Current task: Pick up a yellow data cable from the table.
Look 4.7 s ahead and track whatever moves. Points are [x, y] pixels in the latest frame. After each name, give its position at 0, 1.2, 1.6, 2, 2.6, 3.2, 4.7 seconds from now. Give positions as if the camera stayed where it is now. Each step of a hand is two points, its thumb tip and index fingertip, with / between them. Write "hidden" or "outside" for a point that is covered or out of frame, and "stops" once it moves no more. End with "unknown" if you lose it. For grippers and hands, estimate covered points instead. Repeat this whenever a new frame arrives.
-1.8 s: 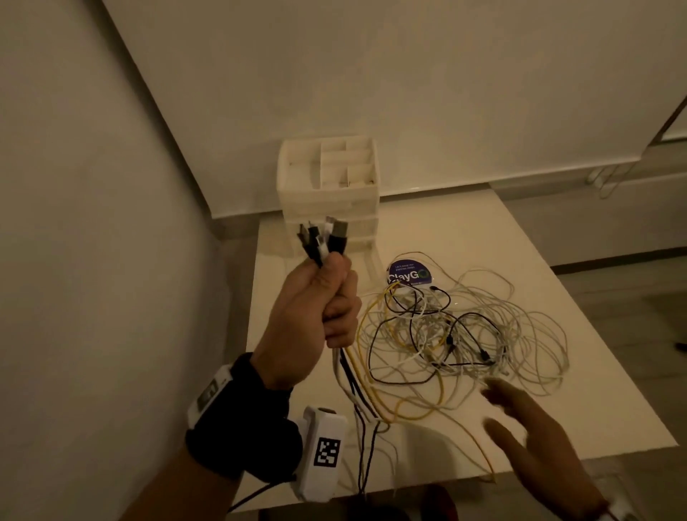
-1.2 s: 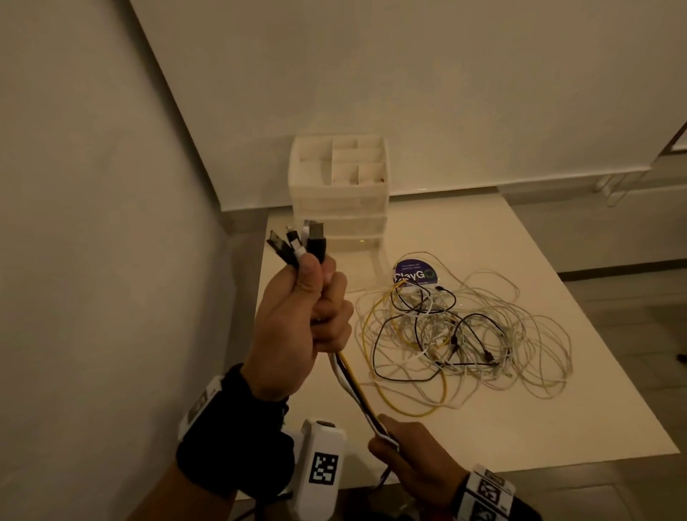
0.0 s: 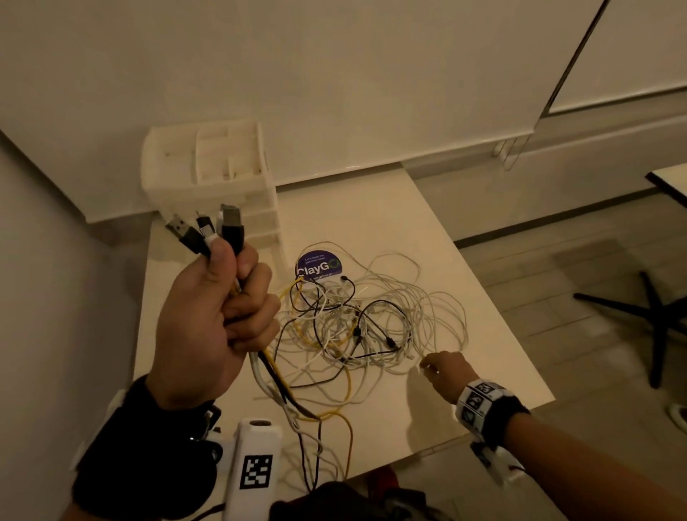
bundle of data cables: [243, 317] [274, 277] [251, 273] [226, 267] [243, 273] [208, 269] [249, 274]
black data cable: [311, 382] [353, 351] [335, 290] [303, 265] [281, 294] [280, 281] [305, 231]
left hand: [217, 235]/[243, 279] [254, 208]/[272, 246] [234, 209]/[252, 243] [233, 198]/[231, 235] [229, 206]/[263, 230] [256, 225]/[253, 229] [276, 218]/[278, 228]
right hand: [426, 367]/[421, 366] [386, 312]/[371, 298] [353, 253]/[343, 261] [282, 178]/[279, 214] [257, 248]/[258, 282] [310, 260]/[332, 285] [303, 223]/[307, 250]

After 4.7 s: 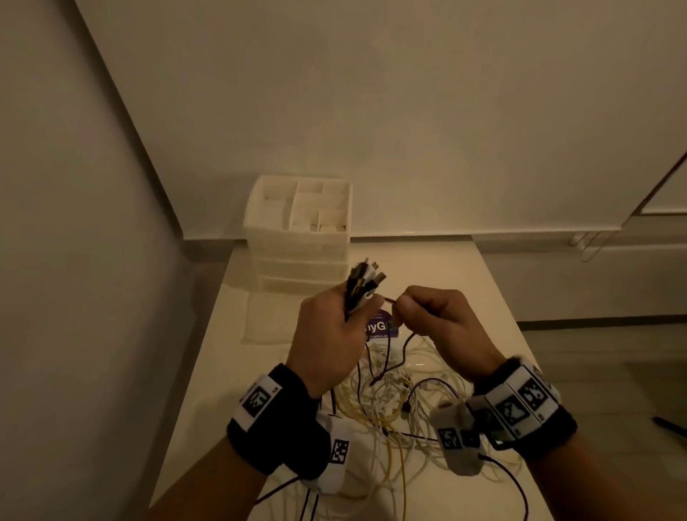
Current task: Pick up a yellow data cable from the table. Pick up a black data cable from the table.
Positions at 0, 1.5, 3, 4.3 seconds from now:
bundle of data cables: [341, 338] hidden [275, 346] [356, 320]
black data cable: [397, 306] hidden [323, 467] hidden
black data cable: [433, 380] [433, 380] [433, 380] [394, 286]

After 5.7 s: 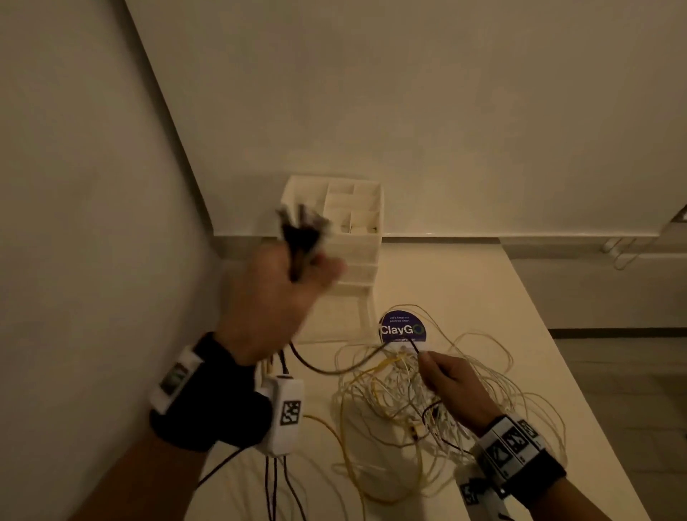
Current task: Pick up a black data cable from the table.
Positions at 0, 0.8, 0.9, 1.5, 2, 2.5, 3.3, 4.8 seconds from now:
bundle of data cables: [286, 306] [329, 286] [319, 293] [388, 346] [325, 312] [328, 312] [362, 332] hidden
black data cable: [360, 364] [401, 297] [390, 302] [343, 336] [393, 293] [418, 272] [429, 282] hidden
left hand: [338, 256]/[322, 274] [373, 222]/[355, 268] [363, 227]/[351, 259] [421, 326]/[427, 326] [367, 258]/[364, 255] [367, 254]/[361, 256] [405, 274]/[403, 264] unknown
right hand: [419, 354]/[435, 385] [451, 360]/[456, 386] [447, 360]/[453, 385] [448, 326]/[441, 355] [426, 347]/[430, 371] [437, 351]/[427, 351] [467, 324]/[464, 315] unknown

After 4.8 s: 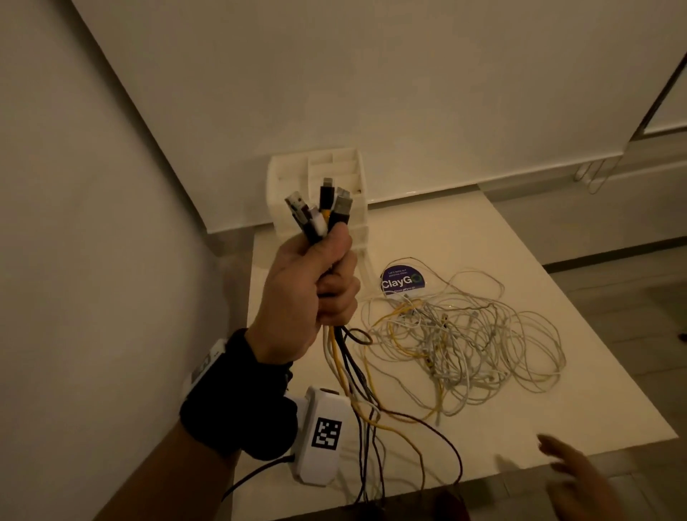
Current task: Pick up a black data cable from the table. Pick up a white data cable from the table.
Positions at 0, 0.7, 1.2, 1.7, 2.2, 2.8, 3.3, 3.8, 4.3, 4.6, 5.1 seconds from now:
bundle of data cables: hidden [314, 301] [289, 268] [358, 274] [418, 257] [412, 248] [413, 247] [407, 236] [370, 221] [374, 243] [351, 223]
black data cable: hidden [349, 374] [345, 364] [424, 406] hidden hidden hidden hidden hidden hidden hidden
white data cable: hidden hidden hidden hidden hidden hidden [479, 297] [488, 248] [464, 189] [405, 233] [382, 235]

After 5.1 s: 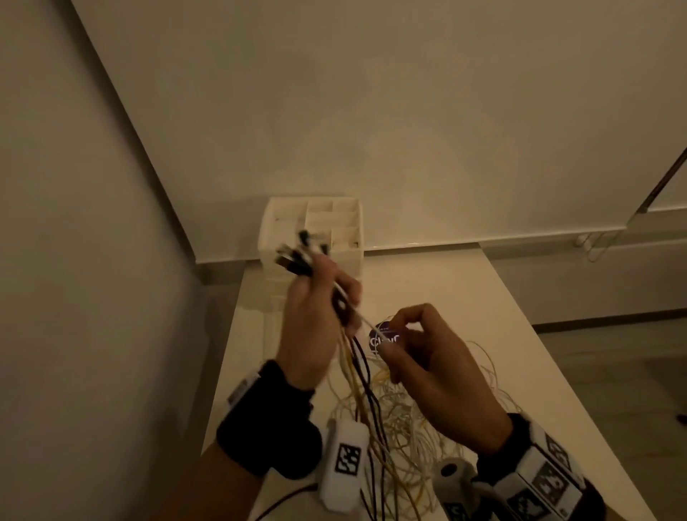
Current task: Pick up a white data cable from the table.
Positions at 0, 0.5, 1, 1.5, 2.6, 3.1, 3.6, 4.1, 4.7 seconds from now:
bundle of data cables: [338, 312] [294, 302] [397, 353] [262, 290] [378, 328] [304, 376] [267, 427] [310, 451] [315, 402]
white data cable: [372, 328] [397, 356] [454, 317] [353, 282] [446, 307] outside outside outside outside
left hand: [324, 253]/[360, 289] [326, 238]/[314, 280] [442, 304]/[442, 316] [266, 199]/[286, 238] [420, 278]/[423, 288] [344, 320]/[316, 351] [307, 379]/[277, 380] [324, 373]/[312, 431] [347, 383]/[311, 390]
right hand: [380, 344]/[388, 333] [445, 350]/[455, 377] [466, 302]/[457, 338] [446, 360]/[450, 386] [479, 352]/[469, 376] unknown

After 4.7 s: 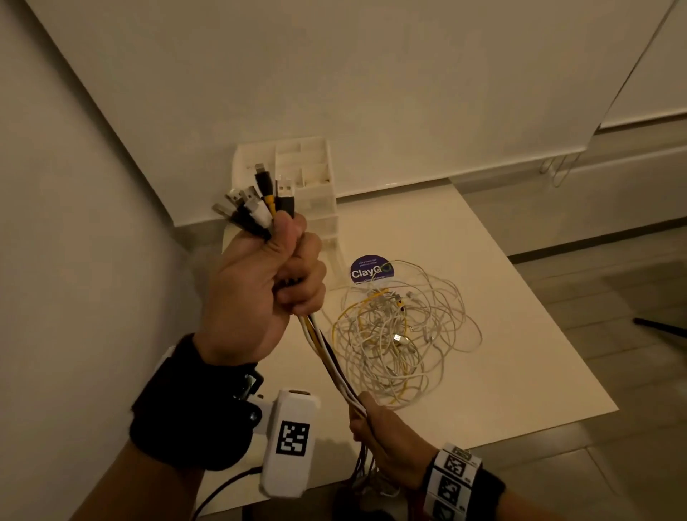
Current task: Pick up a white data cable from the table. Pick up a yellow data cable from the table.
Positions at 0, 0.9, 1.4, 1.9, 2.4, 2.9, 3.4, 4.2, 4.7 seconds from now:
bundle of data cables: [292, 285] [329, 275] [324, 278] [329, 263] [307, 263] [308, 253] [339, 238] [298, 223] [311, 214]
yellow data cable: [349, 314] [349, 314] [351, 315] [425, 267] [419, 266] [390, 239] [351, 213] [348, 235] [365, 177]
left hand: [300, 219]/[281, 254] [331, 221]/[325, 246] [331, 228]/[315, 265] [333, 214]/[327, 243] [315, 216]/[309, 242] [316, 203]/[310, 228] [359, 190]/[362, 213] [344, 184]/[337, 190] [329, 152]/[337, 177]
right hand: [351, 414]/[356, 424] [429, 310]/[422, 313] [403, 314]/[416, 314] [416, 240]/[419, 250] [406, 227]/[417, 236] [389, 210]/[386, 234] [354, 212]/[371, 216] [375, 245]/[393, 266] [388, 216]/[384, 242]

